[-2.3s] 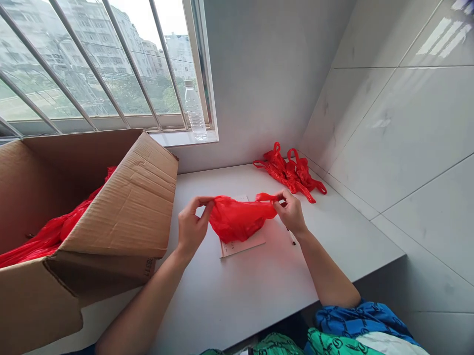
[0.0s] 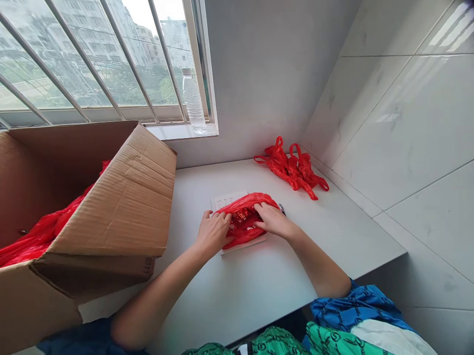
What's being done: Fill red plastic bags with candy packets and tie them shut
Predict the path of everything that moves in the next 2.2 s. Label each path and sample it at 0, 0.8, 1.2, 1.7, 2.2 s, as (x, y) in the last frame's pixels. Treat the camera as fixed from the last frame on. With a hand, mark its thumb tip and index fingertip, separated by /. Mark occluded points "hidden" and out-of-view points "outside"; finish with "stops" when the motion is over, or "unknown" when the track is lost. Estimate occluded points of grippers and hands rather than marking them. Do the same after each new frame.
red plastic bag: (244, 219) (241, 207) stops
red candy packet with white print: (232, 224) (231, 216) (232, 220) (238, 212) (231, 215)
dark red and gold candy packet: (243, 214) (247, 221) (250, 237) stops
left hand: (232, 237)/(229, 224) (222, 220)/(232, 204) (225, 218)/(235, 206) (227, 218)/(231, 205) (228, 214)/(230, 207)
right hand: (257, 223)/(256, 215) (255, 210)/(247, 205) (234, 222)/(232, 216) (240, 220)/(237, 210) (239, 218)/(240, 221)

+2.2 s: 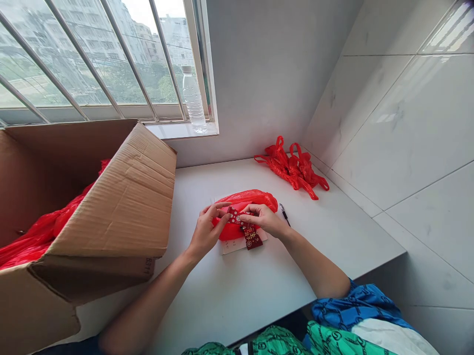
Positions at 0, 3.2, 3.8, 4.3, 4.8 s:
red plastic bag: (244, 205) (239, 214) (240, 206) (239, 214) (242, 215)
right hand: (241, 218)/(241, 220) (251, 228)/(261, 231) (295, 164)/(290, 170) (236, 197)/(233, 174) (249, 176)/(239, 177)

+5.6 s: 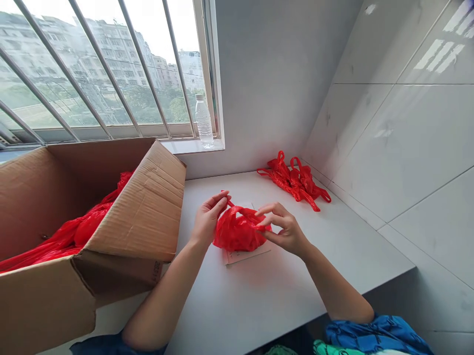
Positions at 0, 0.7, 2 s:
red plastic bag: (238, 230) (248, 236) (241, 237)
left hand: (226, 198)/(226, 193) (244, 230)/(241, 216) (238, 232)/(239, 226)
right hand: (259, 229)/(259, 232) (245, 246)/(245, 210) (240, 243)/(240, 217)

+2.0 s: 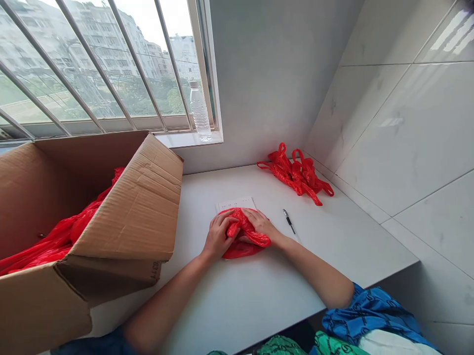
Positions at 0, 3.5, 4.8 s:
red plastic bag: (241, 235) (102, 184) (102, 184)
red plastic bag: (279, 165) (267, 184) (242, 241)
left hand: (237, 228)/(239, 223) (191, 285)/(217, 285) (238, 243)/(237, 243)
right hand: (239, 239)/(240, 213) (272, 176)/(270, 175) (264, 239)/(272, 257)

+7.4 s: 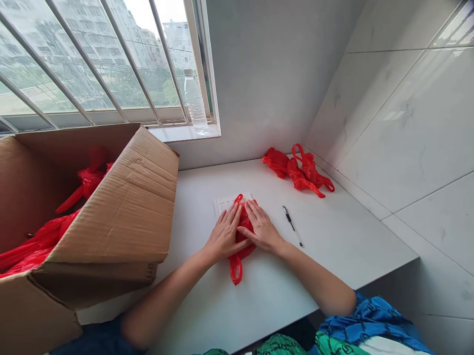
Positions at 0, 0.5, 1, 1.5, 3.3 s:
red plastic bag: (242, 235) (244, 230) (248, 230) (246, 228) outside
left hand: (249, 238)/(244, 206) (251, 242)/(248, 210) (253, 244)/(248, 211) (247, 230)/(242, 210) outside
right hand: (240, 226)/(245, 203) (238, 228)/(243, 207) (256, 235)/(254, 215) (255, 233)/(252, 215) (237, 242)/(235, 244)

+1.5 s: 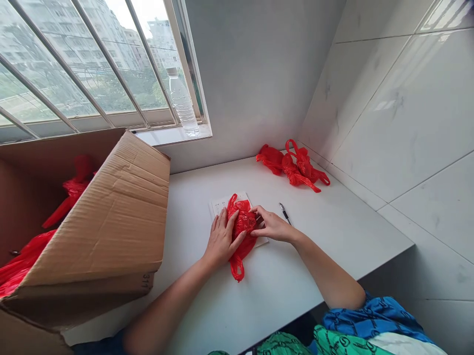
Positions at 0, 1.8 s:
red plastic bag: (243, 230) outside
left hand: (244, 231)/(238, 212) outside
right hand: (252, 234)/(248, 216) (234, 245)/(233, 246)

